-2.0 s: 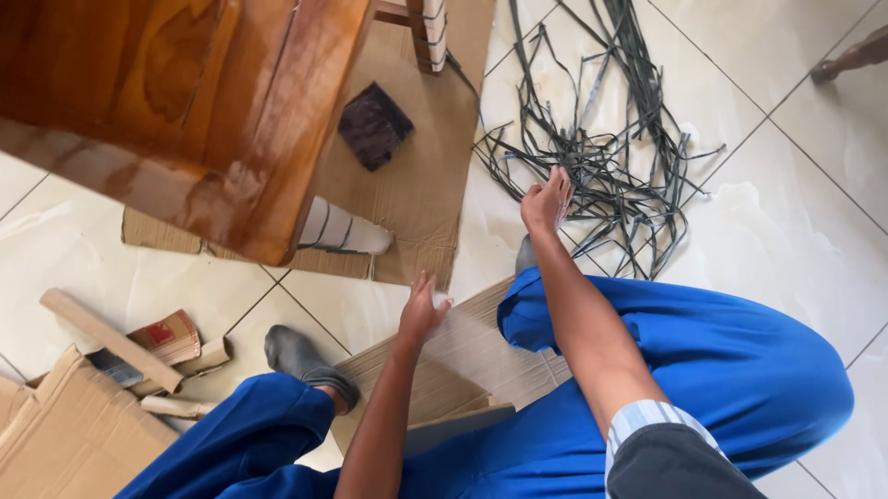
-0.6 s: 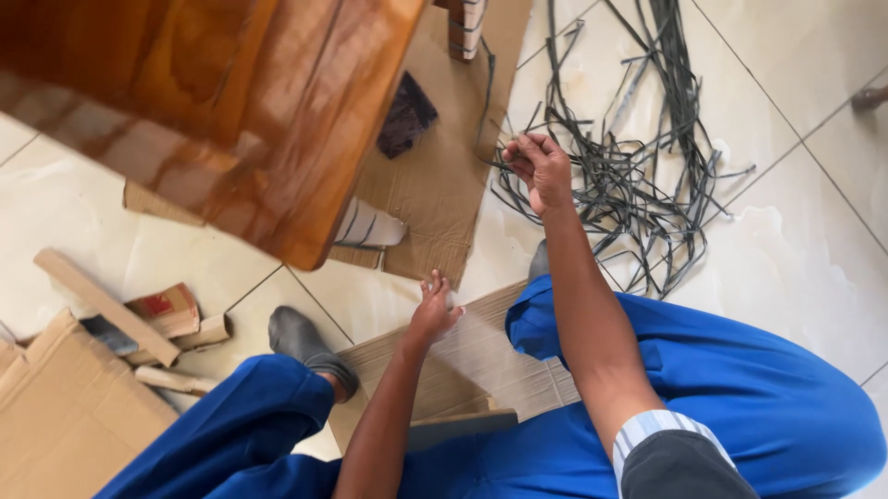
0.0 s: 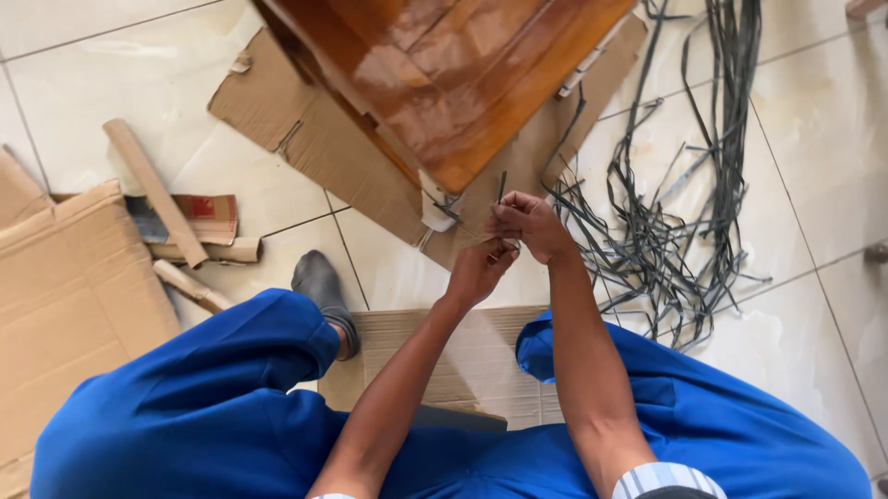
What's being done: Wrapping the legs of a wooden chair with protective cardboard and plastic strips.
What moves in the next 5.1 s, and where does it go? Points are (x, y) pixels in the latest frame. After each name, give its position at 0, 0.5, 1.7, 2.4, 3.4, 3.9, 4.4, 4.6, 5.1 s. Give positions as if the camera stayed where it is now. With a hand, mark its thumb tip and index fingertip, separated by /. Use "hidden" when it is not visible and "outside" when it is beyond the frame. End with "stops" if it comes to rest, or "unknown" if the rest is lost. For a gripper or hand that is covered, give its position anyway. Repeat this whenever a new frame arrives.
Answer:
short dark plastic strip: (498, 222) (469, 232) (430, 219) (430, 239) (432, 247) (433, 244) (435, 238) (432, 238) (429, 243)
left hand: (515, 257)/(511, 258) (438, 232)/(441, 232) (406, 220)/(405, 215) (422, 234)/(422, 234) (435, 237)/(432, 238) (432, 241)/(432, 240) (436, 242)/(439, 238) (435, 235)/(437, 234) (426, 248)/(428, 247)
right hand: (495, 208)/(502, 207) (496, 227)/(501, 234) (455, 206)/(452, 213) (435, 237)/(435, 241) (441, 243)/(438, 249) (439, 257)/(433, 255) (435, 248)/(437, 246) (436, 247)/(437, 243) (435, 250)/(426, 239)

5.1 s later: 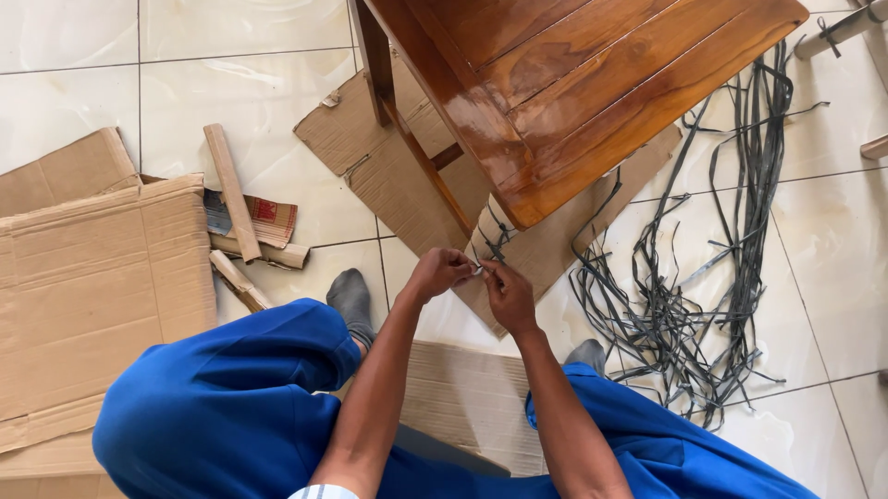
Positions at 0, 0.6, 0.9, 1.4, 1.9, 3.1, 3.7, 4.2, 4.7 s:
left hand: (472, 272)/(472, 272) (472, 249)/(476, 258) (481, 256)/(478, 258) (477, 271)/(480, 256) (478, 272)/(473, 272) (472, 269)/(464, 274) (470, 262)/(458, 283) (468, 258)/(458, 262) (474, 278)/(472, 276)
right hand: (485, 272)/(478, 261) (485, 265)/(482, 265) (489, 262)/(487, 263) (486, 264)/(482, 264) (486, 265)/(485, 262) (501, 265)/(497, 266) (496, 273)/(487, 272) (503, 269)/(496, 261) (484, 273)/(477, 260)

